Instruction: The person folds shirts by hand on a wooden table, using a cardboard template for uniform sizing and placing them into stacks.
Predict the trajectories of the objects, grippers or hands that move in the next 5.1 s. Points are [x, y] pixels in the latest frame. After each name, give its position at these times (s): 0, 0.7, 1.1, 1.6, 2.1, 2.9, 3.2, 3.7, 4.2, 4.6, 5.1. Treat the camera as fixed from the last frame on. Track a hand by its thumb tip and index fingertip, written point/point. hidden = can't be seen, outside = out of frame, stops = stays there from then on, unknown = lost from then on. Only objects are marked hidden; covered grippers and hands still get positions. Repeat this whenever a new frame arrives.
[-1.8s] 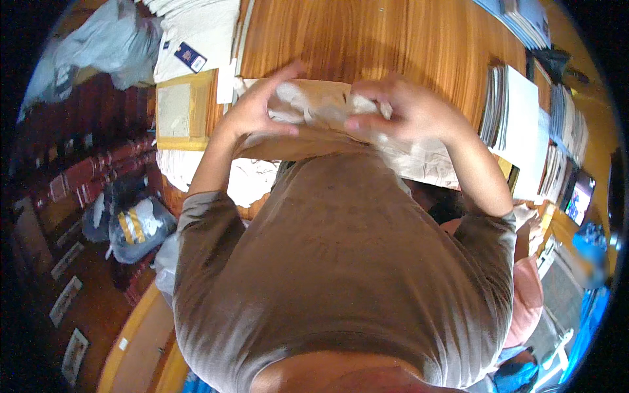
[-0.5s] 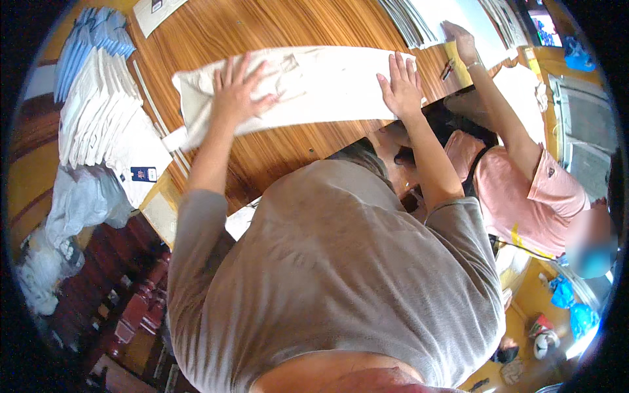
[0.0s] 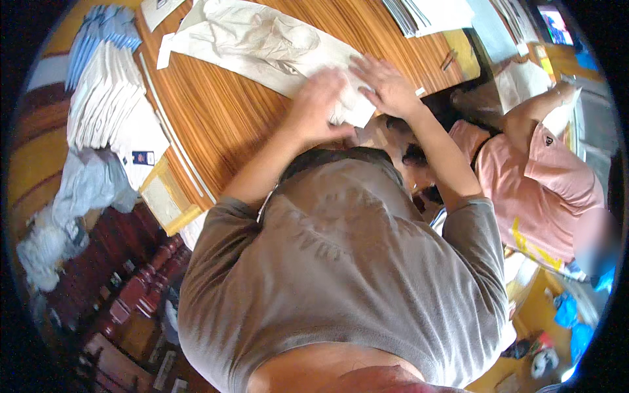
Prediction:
cream long-sleeved shirt: [275, 51] [290, 72] [276, 62] [298, 94] [264, 68] [316, 48] [319, 52] [323, 60] [318, 68] [311, 68] [266, 3]
left hand: [343, 121]/[336, 77] [304, 115]/[313, 108] [328, 128]/[316, 77] [320, 164]/[337, 135] [237, 73]/[245, 75] [314, 48]/[300, 31] [289, 46]/[275, 32] [294, 68]/[274, 57] [292, 94]/[278, 100] [285, 94]/[281, 99] [229, 28]/[233, 30]
right hand: [365, 91]/[357, 66] [358, 80]/[353, 71] [307, 56]/[316, 45] [377, 122]/[360, 110] [280, 42]/[293, 43] [356, 63]/[372, 48] [356, 80]/[373, 62] [368, 68]/[377, 69] [351, 70]/[352, 70] [345, 65]/[340, 71] outside

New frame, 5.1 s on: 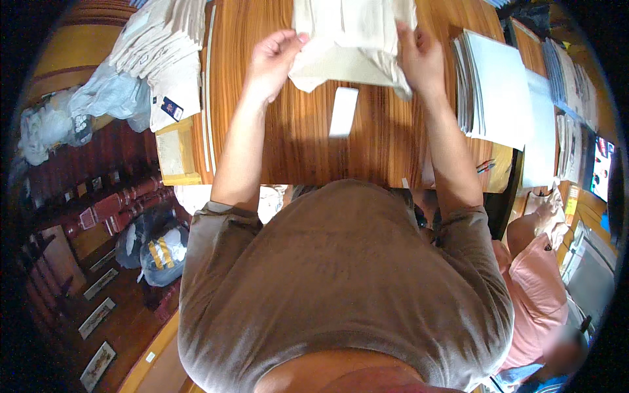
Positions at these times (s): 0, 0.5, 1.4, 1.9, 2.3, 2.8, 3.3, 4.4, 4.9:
cream long-sleeved shirt: [352, 34] [363, 99] [360, 123] [362, 126] [362, 127] [361, 128] [361, 127] [365, 132] [363, 165]
left hand: [305, 42]/[308, 43] [326, 140]/[323, 136] [325, 164]/[322, 154] [322, 158]/[319, 154] [314, 171]/[316, 163] [320, 180]/[317, 179] [329, 176]/[315, 176] [337, 182]/[352, 161] [330, 194]/[340, 176]
right hand: [396, 30]/[400, 44] [396, 112]/[399, 113] [396, 158]/[402, 158] [401, 166]/[403, 156] [399, 175]/[402, 173] [397, 183]/[403, 181] [393, 181]/[402, 183] [370, 179]/[363, 149] [403, 183]/[400, 171]

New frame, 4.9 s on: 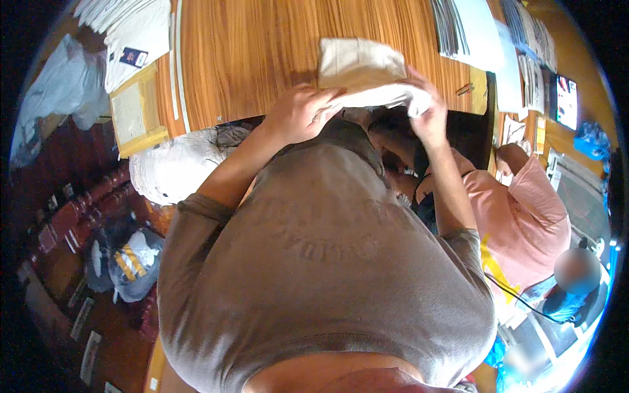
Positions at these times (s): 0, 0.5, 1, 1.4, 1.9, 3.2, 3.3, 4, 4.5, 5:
cream long-sleeved shirt: [366, 77] [333, 61] [334, 61] [171, 33] [139, 35] stops
cream long-sleeved shirt: hidden [176, 169] [176, 169] [176, 169] [176, 169] [181, 165] [180, 163] [179, 273] [198, 263] [179, 223]
left hand: [332, 109]/[343, 89] [286, 56]/[291, 57] [304, 45]/[287, 45] [140, 48]/[135, 55] [112, 85]/[107, 90] [234, 271]/[231, 267] [230, 267]/[227, 263] [184, 263]/[178, 250] [197, 278]/[191, 269] [212, 271]/[208, 269]
right hand: [406, 95]/[401, 84] [342, 17]/[351, 8] [374, 77]/[377, 85] [212, 18]/[219, 17] [210, 42]/[224, 52] [192, 171]/[192, 163] [187, 161]/[189, 154] [110, 298]/[103, 296] [161, 244]/[136, 232] [191, 193]/[183, 187]

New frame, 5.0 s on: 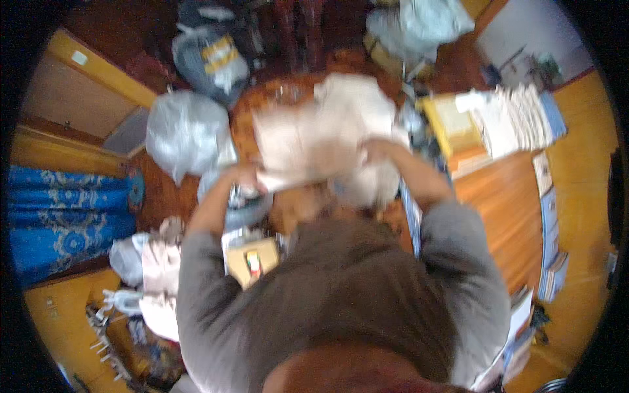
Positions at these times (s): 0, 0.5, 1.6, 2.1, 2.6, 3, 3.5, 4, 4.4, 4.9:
cream long-sleeved shirt: [310, 145] [402, 189] [479, 221] [477, 233] [472, 234] [476, 228] [481, 225] [475, 231] stops
left hand: [260, 190]/[253, 182] [333, 181]/[332, 178] [428, 177]/[423, 169] [460, 199]/[470, 191] [479, 189]/[487, 183] [495, 191]/[501, 187] [507, 176]/[510, 169] [459, 184]/[472, 177] [462, 183]/[474, 177] [473, 205]/[486, 198]
right hand: [357, 164]/[354, 153] [446, 241]/[453, 229] [479, 287]/[487, 290] [488, 285]/[486, 291] [513, 272]/[511, 275] [511, 253]/[517, 259] [511, 243]/[520, 247] [463, 314]/[458, 319] [457, 314]/[451, 319] [484, 294]/[486, 300]

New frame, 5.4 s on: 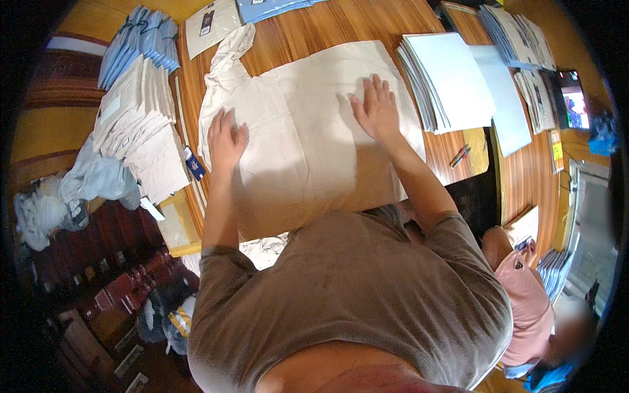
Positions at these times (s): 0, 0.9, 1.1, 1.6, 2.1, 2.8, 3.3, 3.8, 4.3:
cardboard template sheet: [452, 79] [452, 79] [453, 71] [418, 80] [351, 144] [373, 119] [334, 104] [311, 117] [251, 174]
left hand: [243, 126]/[230, 110] [237, 173]/[229, 153] [238, 199]/[227, 180] [270, 196]/[232, 164] [283, 145]/[284, 137] [241, 184]/[219, 141] [237, 195]/[216, 146] unknown
right hand: [358, 95]/[372, 75] [426, 81]/[448, 70] [431, 84]/[449, 78] [472, 119]/[465, 103] [394, 142]/[398, 128] [407, 124]/[415, 120] [374, 96]/[377, 97] [357, 104]/[360, 100] [293, 139]/[300, 137]

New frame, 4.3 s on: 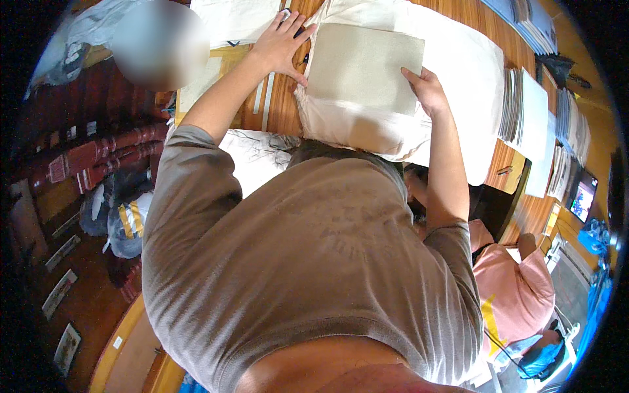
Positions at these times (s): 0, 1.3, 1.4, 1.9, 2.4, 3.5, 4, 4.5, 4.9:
cream long-sleeved shirt: [423, 98] [428, 114] [439, 126] [436, 89] [412, 71] [440, 72] [415, 70] [374, 67] [384, 69]
cardboard template sheet: [366, 69] [418, 60] [418, 60] [418, 60] [418, 60] [418, 60] hidden hidden hidden
left hand: [302, 82]/[314, 25] [319, 150]/[311, 147] [304, 164]/[299, 164] [323, 29]/[310, 22] [373, 77]/[377, 53] [377, 98]/[387, 81] [362, 112]/[363, 99] [263, 137]/[261, 130] [291, 95]/[289, 69]
right hand: [401, 68]/[401, 71] [466, 176]/[460, 173] [472, 180]/[466, 178] [491, 106]/[481, 104] [405, 89]/[419, 75] [452, 106]/[468, 97] [377, 114]/[378, 100] [295, 66]/[287, 63] [447, 87]/[461, 84]

